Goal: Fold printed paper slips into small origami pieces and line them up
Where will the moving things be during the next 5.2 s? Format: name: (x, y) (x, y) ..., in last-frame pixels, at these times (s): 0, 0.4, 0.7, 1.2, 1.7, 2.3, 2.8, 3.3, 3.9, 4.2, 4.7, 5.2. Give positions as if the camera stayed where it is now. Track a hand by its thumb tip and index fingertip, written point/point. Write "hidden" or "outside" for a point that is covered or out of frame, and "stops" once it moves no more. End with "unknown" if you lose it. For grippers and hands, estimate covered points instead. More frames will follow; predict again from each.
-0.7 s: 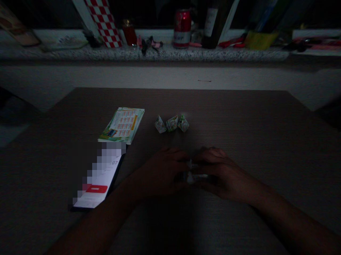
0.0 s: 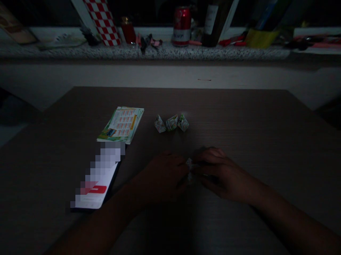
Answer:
left hand: (187, 180)/(185, 179) (186, 176)/(185, 177) (187, 180)/(185, 181) (185, 175)/(184, 177) (189, 173)/(186, 173) (189, 171)/(184, 172) (190, 172)/(185, 173) (190, 173)/(183, 173) (186, 173)/(176, 174) (177, 173)/(169, 174) (176, 173)/(172, 176) (174, 173)/(171, 175)
right hand: (198, 180)/(193, 178) (198, 180)/(195, 178) (201, 183)/(195, 177) (200, 178)/(196, 178) (199, 175)/(197, 176) (200, 172)/(194, 171) (203, 172)/(194, 170) (196, 174)/(193, 173) (196, 173)/(194, 173) (196, 173)/(194, 174) (185, 174)/(195, 173) (197, 174)/(196, 174)

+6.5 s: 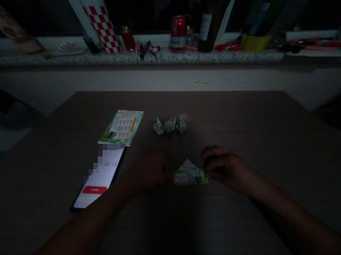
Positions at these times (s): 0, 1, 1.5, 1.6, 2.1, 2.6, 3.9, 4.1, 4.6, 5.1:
folded printed paper slip: (190, 174) (189, 172) (188, 167) (188, 167) (189, 168) (190, 169) (190, 171) stops
left hand: (172, 175)/(164, 179) (180, 177)/(182, 168) (190, 167)/(189, 169) (188, 165)/(187, 169) (189, 168)/(190, 169) (189, 167)/(188, 170) (191, 168)/(190, 170) (193, 170)/(192, 171) (191, 168)/(189, 170) (193, 170)/(191, 172)
right hand: (207, 173)/(206, 175) (196, 171)/(195, 168) (202, 169)/(202, 167) (203, 167)/(202, 165) (201, 166)/(200, 165) (203, 165)/(202, 169) (203, 167)/(202, 173) (202, 170)/(208, 180) (206, 164)/(219, 180) (201, 170)/(207, 179)

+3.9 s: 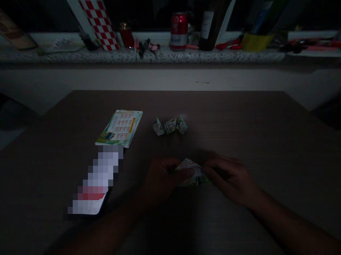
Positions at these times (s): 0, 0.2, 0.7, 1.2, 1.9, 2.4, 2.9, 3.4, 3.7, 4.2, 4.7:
folded printed paper slip: (192, 174) (193, 176) (192, 174) (193, 176) (194, 180) (194, 181) (200, 170) (204, 171) stops
left hand: (193, 171)/(192, 173) (195, 173)/(194, 173) (193, 171)/(191, 173) (195, 174)/(193, 175) (196, 178)/(193, 179) (196, 179)/(191, 180) (191, 168)/(190, 167) (193, 173)/(198, 174) (188, 166)/(188, 162) (192, 172)/(192, 170) (195, 173)/(192, 176)
right hand: (205, 170)/(205, 176) (204, 172)/(211, 183) (208, 167)/(222, 184) (203, 172)/(209, 182) (203, 176)/(219, 188) (206, 177)/(217, 188) (209, 168)/(209, 171) (204, 173)/(201, 175) (205, 172)/(202, 173) (205, 172)/(204, 174) (203, 174)/(204, 177)

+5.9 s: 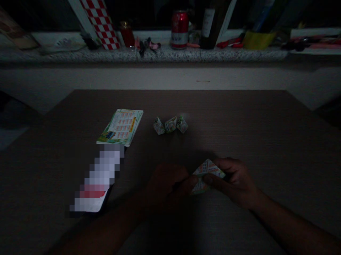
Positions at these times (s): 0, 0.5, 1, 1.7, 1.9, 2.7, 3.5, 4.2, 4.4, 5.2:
folded printed paper slip: (205, 174) (208, 169) (204, 174) (205, 173) (205, 170) (211, 182) (191, 168) (193, 168) (191, 166) (191, 165)
left hand: (196, 180)/(183, 192) (191, 178)/(190, 169) (191, 176)/(186, 186) (192, 171)/(175, 188) (183, 161)/(181, 175) (197, 171)/(191, 169) (178, 177)/(182, 162) (182, 176)/(184, 176) (182, 175)/(183, 176) (186, 171)/(189, 163)
right hand: (203, 178)/(201, 180) (206, 171)/(203, 171) (202, 177)/(202, 181) (203, 174)/(201, 176) (204, 172)/(201, 173) (205, 175)/(199, 169) (206, 177)/(199, 164) (205, 181)/(199, 176) (206, 177)/(199, 180) (203, 172)/(199, 175)

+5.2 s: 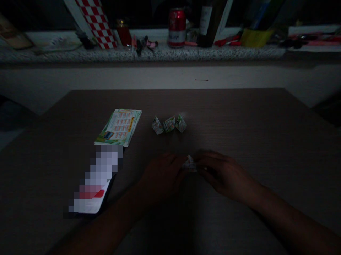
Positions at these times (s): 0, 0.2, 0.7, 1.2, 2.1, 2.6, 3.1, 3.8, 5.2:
left hand: (185, 170)/(188, 162) (184, 168)/(187, 164) (183, 168)/(187, 166) (184, 167)/(187, 164) (183, 169)/(186, 167) (184, 167)/(187, 164) (183, 168)/(187, 164) (184, 167)/(185, 169) (191, 176)/(190, 177)
right hand: (202, 171)/(198, 174) (202, 169)/(197, 173) (201, 167)/(193, 170) (199, 167)/(192, 169) (197, 169)/(188, 165) (210, 166)/(202, 161) (199, 170)/(189, 158) (195, 170)/(194, 161) (200, 173)/(203, 160)

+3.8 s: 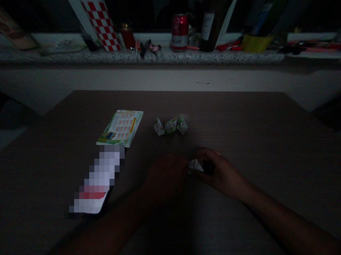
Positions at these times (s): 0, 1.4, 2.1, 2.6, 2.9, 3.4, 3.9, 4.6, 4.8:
folded printed paper slip: (194, 166) (195, 171) (198, 177) (201, 175) (200, 174) (200, 173) (202, 172) stops
left hand: (185, 168)/(186, 171) (192, 177)/(191, 178) (191, 180)/(191, 170) (193, 183)/(191, 182) (191, 178)/(192, 178) (186, 177)/(183, 178) (188, 175)/(174, 175) (188, 173)/(189, 169) (191, 176)/(189, 172)
right hand: (196, 171)/(195, 163) (201, 175)/(204, 161) (208, 181)/(210, 174) (208, 178)/(211, 170) (208, 178)/(211, 171) (207, 177)/(211, 172) (210, 176)/(215, 170) stops

